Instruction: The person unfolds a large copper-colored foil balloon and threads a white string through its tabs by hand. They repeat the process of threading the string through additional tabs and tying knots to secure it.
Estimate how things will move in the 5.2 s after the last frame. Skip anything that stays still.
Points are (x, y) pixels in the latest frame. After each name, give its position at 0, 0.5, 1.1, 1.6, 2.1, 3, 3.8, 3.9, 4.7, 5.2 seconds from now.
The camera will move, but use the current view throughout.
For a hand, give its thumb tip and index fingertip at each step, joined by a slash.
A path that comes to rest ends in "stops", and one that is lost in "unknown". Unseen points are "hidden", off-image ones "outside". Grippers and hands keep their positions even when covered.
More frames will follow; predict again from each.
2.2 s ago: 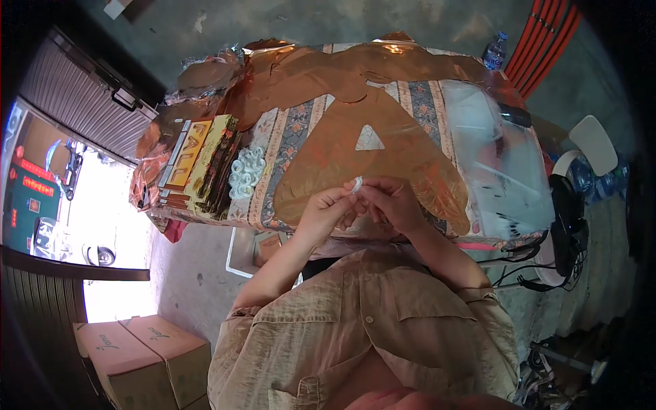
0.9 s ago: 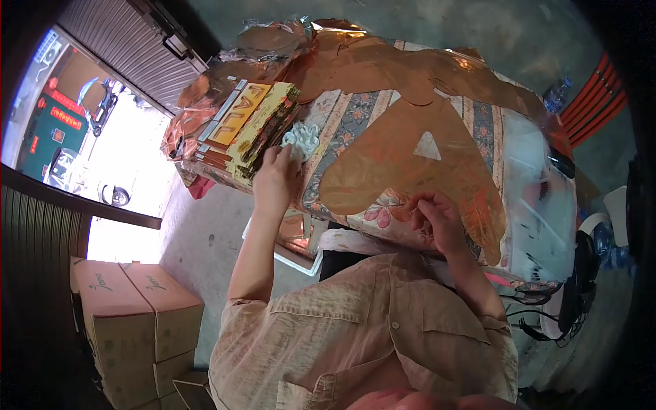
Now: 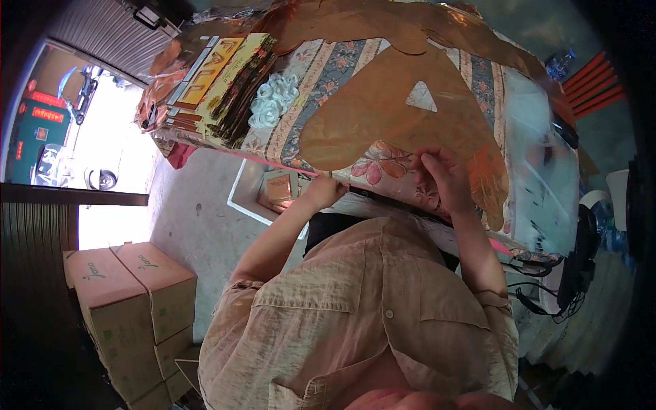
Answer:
white ribbon string: hidden hidden (347, 183) (509, 67) (391, 83) hidden (385, 155) (388, 169) (398, 130) (395, 149)
left hand: (347, 187)/(341, 186) (344, 186)/(337, 188) (320, 179)/(318, 167) (359, 140)/(346, 169) (119, 155)/(127, 166) (178, 145)/(186, 137) (382, 166)/(382, 167) (379, 154)/(380, 154) (397, 160)/(398, 165) (386, 126)/(392, 138)
right hand: (426, 156)/(417, 153) (421, 160)/(412, 158) (371, 186)/(369, 189) unknown

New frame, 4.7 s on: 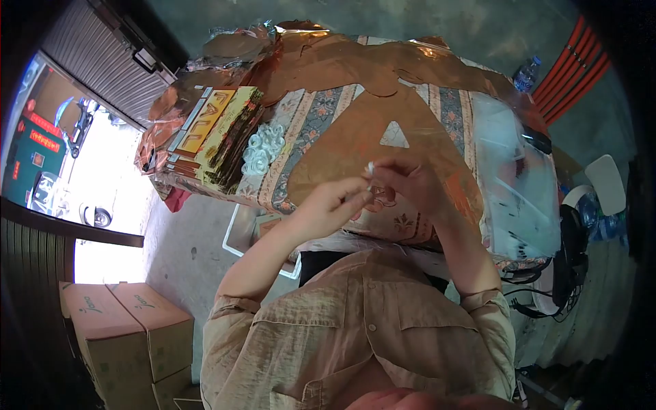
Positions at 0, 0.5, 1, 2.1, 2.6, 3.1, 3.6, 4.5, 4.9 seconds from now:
white ribbon string: (370, 170) (368, 186) (372, 164) (366, 183) (360, 180) (255, 139) (290, 156) stops
left hand: (369, 196)/(372, 200) (357, 168)/(364, 178) (367, 182)/(369, 189) (355, 172)/(359, 161) (350, 182)/(350, 177) (274, 151)/(272, 146) (275, 222)/(275, 221) (325, 224)/(318, 222) (315, 230)/(311, 225)
right hand: (377, 178)/(371, 178) (376, 189)/(371, 190) (378, 168)/(373, 164) (369, 192)/(369, 187) (366, 179)/(368, 174) (370, 178)/(365, 166) (396, 178)/(391, 172) (391, 185)/(386, 181) (362, 211)/(356, 202)

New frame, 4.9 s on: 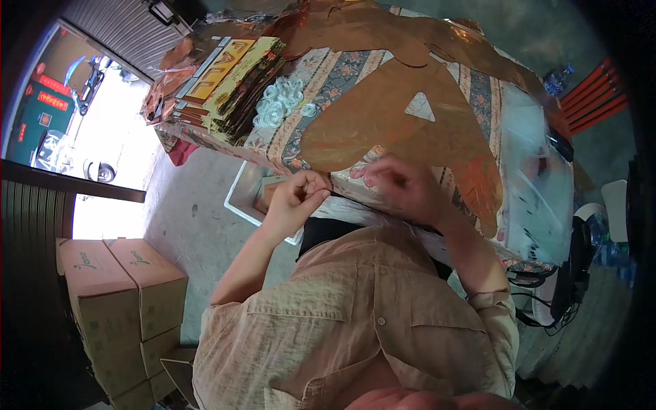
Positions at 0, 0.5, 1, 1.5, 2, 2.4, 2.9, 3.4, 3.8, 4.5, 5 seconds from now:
white ribbon string: (343, 197) (371, 122) (456, 122) (370, 112) (419, 132) (399, 100) (403, 204) (357, 153) (401, 117) (415, 91) (394, 115)
left hand: (326, 192)/(323, 186) (386, 148)/(387, 101) (282, 143)/(276, 154) (107, 122)/(116, 138) (185, 141)/(192, 164) (161, 105)/(173, 120) (187, 65)/(199, 79) (390, 79)/(373, 95) (382, 99)/(363, 113) (102, 61)/(108, 75) (133, 80)/(149, 87)
right hand: (381, 178)/(376, 167) (406, 99)/(396, 108) unknown

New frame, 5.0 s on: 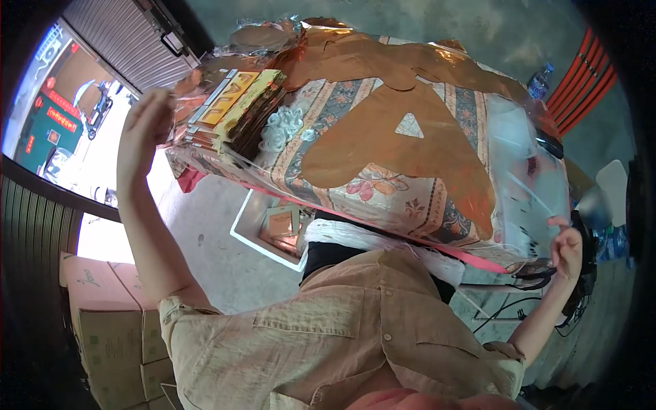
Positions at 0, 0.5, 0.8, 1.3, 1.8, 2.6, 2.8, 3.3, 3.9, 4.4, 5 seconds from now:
white ribbon string: (372, 120) (356, 142) (410, 142) (429, 137) (433, 180) (439, 148) (451, 150) (424, 152) (430, 141) (425, 155) (405, 164)
left hand: (160, 94)/(173, 102) (318, 117)/(315, 128) (357, 156)/(363, 134) (423, 150)/(422, 159) (427, 162)/(428, 171) (431, 178)/(433, 181) (433, 185)/(432, 192) (419, 153)/(420, 159) (404, 166)/(406, 167) (412, 161)/(419, 148) (395, 169)/(391, 166)
right hand: (559, 246)/(560, 241) (390, 182)/(383, 185) (441, 127)/(429, 142) (441, 121)/(432, 111) (441, 190)/(427, 186) (446, 161)/(436, 151) (451, 159)/(440, 150) (431, 166)/(423, 160) (439, 141)/(430, 151) (433, 156)/(420, 158) (421, 161)/(417, 154)

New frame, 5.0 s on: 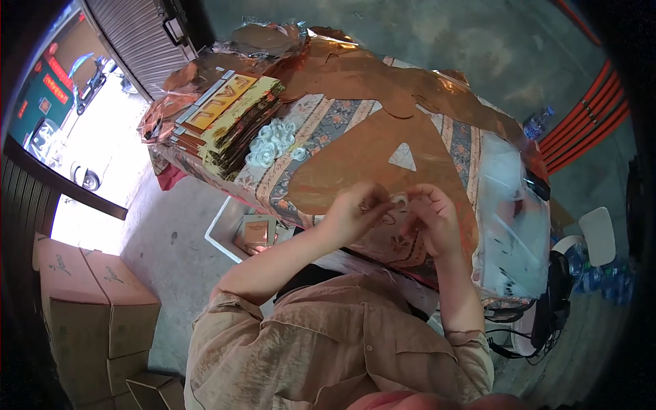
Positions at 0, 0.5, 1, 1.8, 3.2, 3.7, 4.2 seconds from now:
white ribbon string: hidden hidden hidden hidden (334, 200) (443, 169) (390, 170)
left hand: (387, 206)/(384, 202) (279, 136)/(278, 127) (283, 250)/(281, 248) (323, 248)/(322, 247) (424, 85)/(429, 100) (468, 59)/(470, 88) outside
right hand: (415, 202)/(411, 193) (463, 216)/(462, 207) (421, 306)/(419, 299) (365, 271)/(368, 269) (543, 42)/(545, 36) (543, 64)/(544, 68) (547, 46)/(543, 59)

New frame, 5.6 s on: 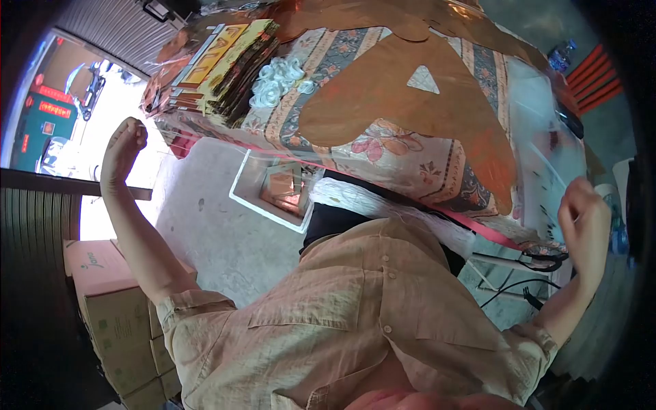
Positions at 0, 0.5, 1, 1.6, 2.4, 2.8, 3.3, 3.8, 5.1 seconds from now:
white ribbon string: hidden (359, 143) (273, 98) (191, 115) (434, 159) (430, 176) (441, 163) (452, 178) (427, 174)
left hand: (137, 125)/(136, 135) (342, 126)/(335, 133) (139, 65)/(157, 73) (318, 120)/(319, 101) (414, 164)/(421, 159) (421, 169)/(421, 164) (432, 183)/(429, 181) (432, 184)/(432, 183) (417, 172)/(421, 171)
right hand: (571, 196)/(576, 199) (370, 152)/(351, 134) (445, 181)/(437, 186) (411, 182)/(404, 166) (446, 160)/(444, 170) (439, 180)/(432, 183) (447, 175)/(439, 172) (450, 182)/(443, 187) (436, 184)/(432, 179)

